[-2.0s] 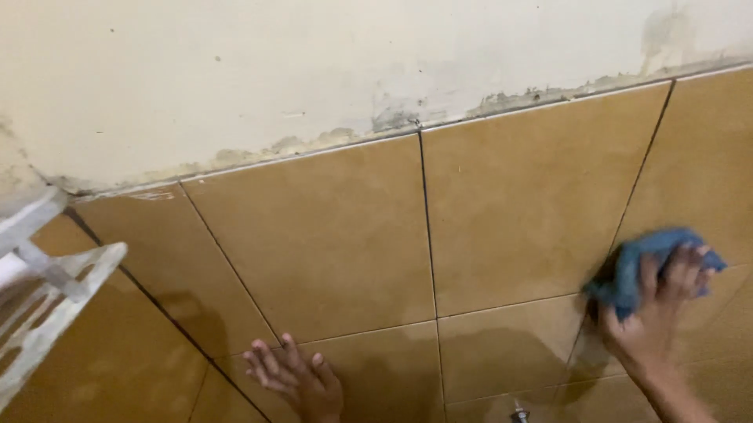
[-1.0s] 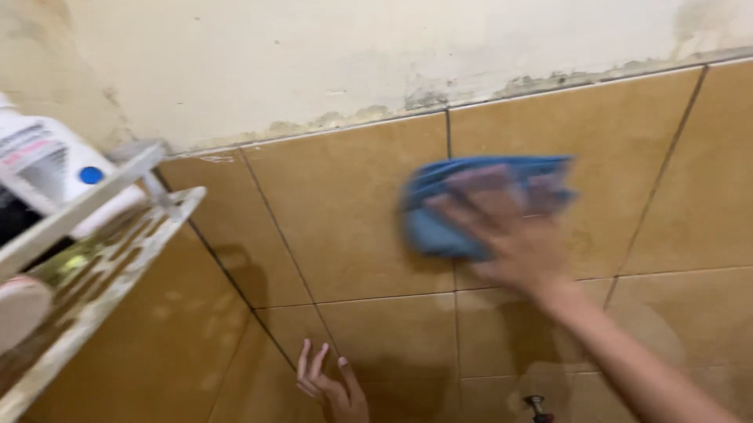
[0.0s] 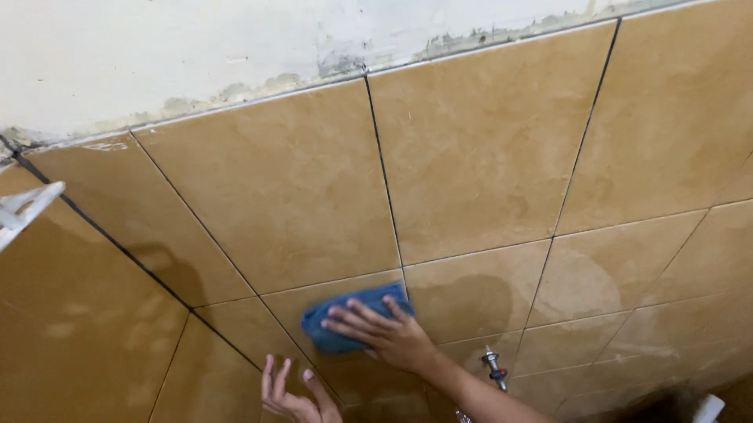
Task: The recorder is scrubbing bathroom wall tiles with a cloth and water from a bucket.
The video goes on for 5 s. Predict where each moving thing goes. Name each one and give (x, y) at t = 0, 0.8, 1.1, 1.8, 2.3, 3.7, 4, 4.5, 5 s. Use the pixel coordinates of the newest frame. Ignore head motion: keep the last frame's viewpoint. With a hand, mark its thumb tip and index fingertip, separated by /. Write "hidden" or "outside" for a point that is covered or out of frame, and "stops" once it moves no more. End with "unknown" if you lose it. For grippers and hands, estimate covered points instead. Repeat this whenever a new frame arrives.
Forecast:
blue cloth: (353, 320) (690, 227) (451, 252) (520, 275) (409, 241) (416, 395) outside (489, 413) outside
left hand: (307, 369)/(287, 363) (323, 367)/(303, 354) (318, 375)/(299, 360) (340, 380)/(323, 360) (330, 384)/(310, 366) outside/(323, 419) outside/(391, 406) outside/(502, 417) outside
right hand: (363, 340)/(334, 316) (626, 238)/(693, 234) (418, 290)/(430, 245) (498, 314)/(484, 271) (376, 285)/(372, 237) (424, 416)/(398, 395) (444, 422)/(441, 404) (491, 394)/(491, 374) (649, 386)/(589, 362)

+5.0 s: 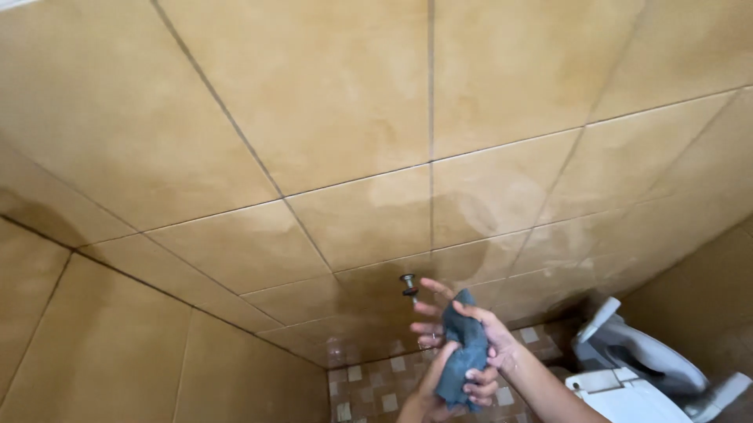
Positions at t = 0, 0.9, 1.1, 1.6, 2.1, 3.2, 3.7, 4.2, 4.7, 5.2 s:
blue cloth: (464, 352) (450, 335) (441, 331) (441, 359) (416, 351) (399, 313) (401, 313) (414, 318) (400, 317) (212, 287)
metal tap handle: (409, 291) (409, 291) (409, 291) (409, 291) (409, 291) (398, 252) (389, 252) (387, 241) (379, 240) (396, 285)
left hand: (454, 336)/(487, 357) (474, 356)/(471, 357) (470, 356)/(466, 354) (453, 366)/(432, 349) (394, 350)/(397, 350) (381, 298)/(409, 296) (385, 295)/(409, 294) (406, 310)/(420, 307) (374, 303)/(404, 301) (204, 297)/(215, 264)
right hand: (465, 297)/(427, 282) (439, 320)/(441, 314) (437, 318)/(437, 315) (449, 325)/(445, 331) (425, 335)/(426, 320) (420, 287)/(402, 277) (417, 289)/(398, 276) (414, 284)/(401, 269) (405, 278)/(404, 261) (411, 294)/(403, 280)

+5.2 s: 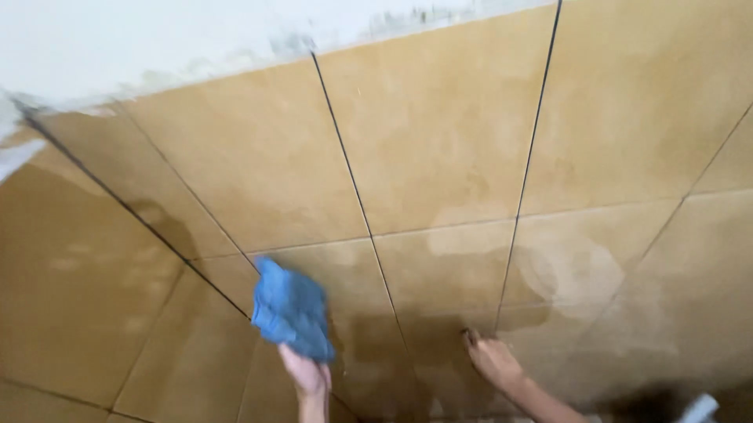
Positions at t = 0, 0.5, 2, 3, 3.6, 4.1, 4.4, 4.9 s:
blue cloth: (292, 310) (442, 194) (407, 130) (696, 144) (272, 203) (603, 188) (568, 174) (153, 155)
metal tap handle: (471, 340) (474, 365) hidden hidden hidden hidden hidden hidden
left hand: (285, 319)/(296, 289) (508, 204)/(468, 171) (211, 276)/(187, 254) (245, 294)/(223, 270) (228, 284)/(207, 262) (232, 287)/(212, 265) (231, 285)/(212, 263) (211, 284)/(199, 265)

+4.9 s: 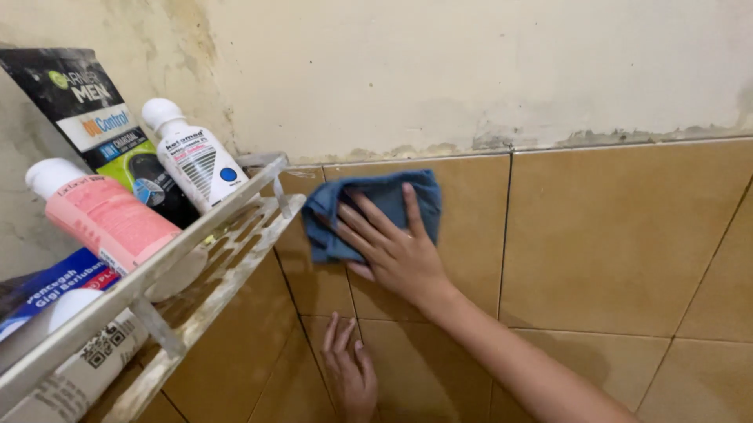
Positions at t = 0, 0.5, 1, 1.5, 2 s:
blue cloth: (371, 214) (471, 391) outside outside outside
left hand: (360, 342)/(353, 319) (384, 385)/(373, 381) (604, 381)/(641, 365) outside outside
right hand: (349, 267)/(337, 220) outside/(451, 399) outside outside outside

